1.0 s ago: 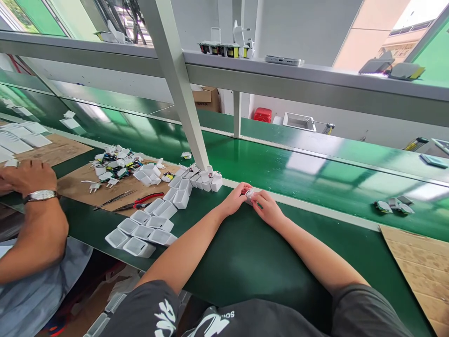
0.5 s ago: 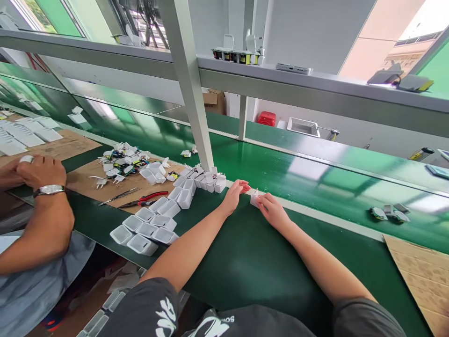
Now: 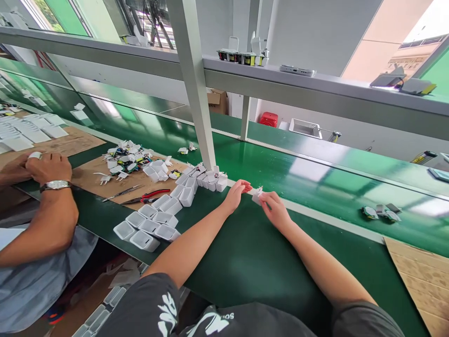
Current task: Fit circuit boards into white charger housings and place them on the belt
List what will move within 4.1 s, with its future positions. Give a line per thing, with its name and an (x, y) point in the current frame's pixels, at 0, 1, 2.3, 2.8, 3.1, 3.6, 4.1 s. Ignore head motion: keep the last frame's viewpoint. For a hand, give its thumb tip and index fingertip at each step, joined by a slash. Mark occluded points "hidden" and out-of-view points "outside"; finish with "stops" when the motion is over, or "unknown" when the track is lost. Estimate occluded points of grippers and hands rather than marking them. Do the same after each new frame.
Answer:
left hand: (243, 186)/(249, 186) (245, 187)/(251, 188) (259, 198)/(258, 195) (258, 198)/(257, 195) (258, 197)/(257, 195) (264, 209)/(260, 192) (263, 208)/(260, 193)
right hand: (265, 202)/(259, 198) (267, 201)/(262, 195) (271, 193)/(271, 194) (269, 195)/(272, 191) (269, 195)/(271, 194) (266, 198)/(271, 199) (270, 194)/(271, 197)

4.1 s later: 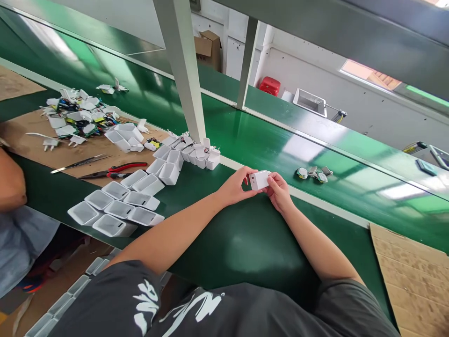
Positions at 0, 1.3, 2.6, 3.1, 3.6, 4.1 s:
white charger with plug cap: (260, 180) (254, 177) (252, 182) (250, 188) (246, 186) (248, 184)
left hand: (260, 193)/(258, 175) (255, 189)/(250, 173) (255, 194)/(253, 178) (250, 180)/(252, 179) (248, 170)/(246, 178) (249, 170)/(250, 171)
right hand: (270, 178)/(270, 181) (267, 182)/(272, 181) (258, 192)/(251, 187) (254, 197)/(245, 193) (245, 198)/(238, 188) (251, 197)/(242, 192)

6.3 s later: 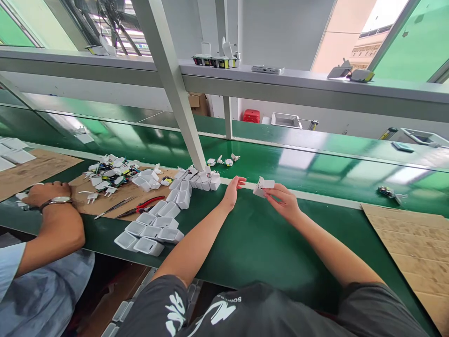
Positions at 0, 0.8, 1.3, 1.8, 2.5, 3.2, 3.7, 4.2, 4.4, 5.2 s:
white charger with plug cap: (263, 188) (270, 192) (273, 186) (274, 185) (292, 179) (255, 168) stops
circuit board with white plug cap: (389, 194) (389, 194) (389, 194) (389, 194) (389, 194) (389, 194) (389, 194) (389, 194) (389, 194) (313, 172)
left hand: (236, 176)/(245, 180) (238, 177)/(246, 182) (240, 178)/(247, 183) (243, 179)/(248, 184) (252, 189)/(251, 190) (202, 188)/(195, 189) (193, 204)/(193, 202) (274, 197)/(273, 197) (286, 203)/(283, 199) (283, 205)/(283, 198)
right hand: (265, 200)/(260, 194) (276, 193)/(273, 188) (279, 190)/(276, 187) (276, 190)/(276, 185) (289, 186)/(295, 181) (295, 185)/(300, 186) unknown

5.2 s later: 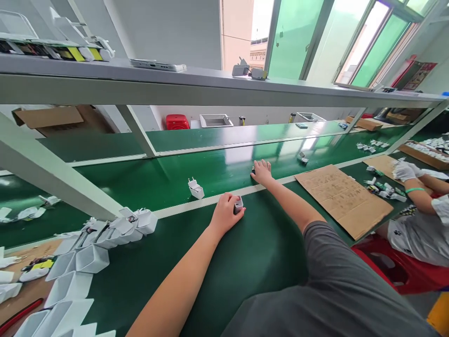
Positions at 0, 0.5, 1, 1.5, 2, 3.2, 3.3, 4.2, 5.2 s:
white charger housing: (239, 204) (236, 202) (235, 202) (233, 203) (233, 203) (237, 204) (236, 204) (228, 201) (231, 203)
circuit board with white plug cap: (254, 170) (254, 176) (297, 181) (259, 179) (259, 178) (298, 181) (296, 180) (290, 171) (251, 173)
left hand: (242, 208)/(240, 202) (241, 205)/(238, 199) (241, 204)/(234, 198) (239, 206)/(234, 197) (241, 208)/(234, 196) (247, 209)/(245, 197) (247, 208)/(244, 196) (239, 202)/(230, 192) (237, 209)/(232, 196)
right hand: (253, 173)/(255, 162) (245, 170)/(245, 174) (247, 180)/(241, 185) (248, 183)/(240, 189) (251, 184)/(246, 192) (240, 189)/(241, 206) (243, 186)/(241, 202) (243, 201)/(237, 190) (245, 191)/(241, 185)

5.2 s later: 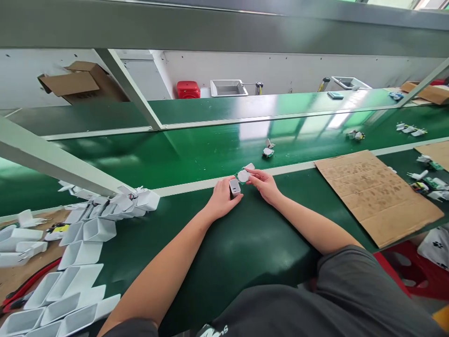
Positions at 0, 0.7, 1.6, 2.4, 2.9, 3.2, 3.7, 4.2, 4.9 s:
circuit board with white plug cap: (244, 175) (239, 181) (239, 182) (240, 185) (239, 186) (240, 185) (239, 185) (239, 186) (234, 182)
right hand: (250, 178)/(246, 170) (245, 188)/(239, 183) (243, 193)/(236, 186) (246, 195)/(239, 189) (246, 197)/(238, 191) (247, 197)/(239, 192) (246, 197)/(238, 191) (246, 197)/(237, 195) (245, 198)/(234, 190)

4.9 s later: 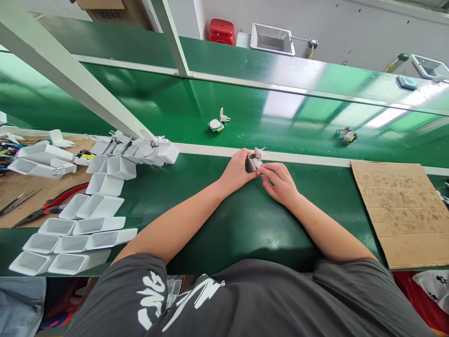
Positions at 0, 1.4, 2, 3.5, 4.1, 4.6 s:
circuit board with white plug cap: (257, 158) (261, 163) (259, 160) (268, 150) (262, 155) (265, 160)
left hand: (260, 171)/(254, 158) (258, 176)/(257, 162) (257, 174)/(255, 163) (264, 176)/(261, 156) (257, 161)/(258, 152) (260, 167)/(263, 165)
right hand: (265, 178)/(258, 167) (260, 180)/(253, 173) (260, 180)/(252, 168) (269, 168)/(267, 158) (266, 171)/(257, 165) (265, 173)/(265, 166)

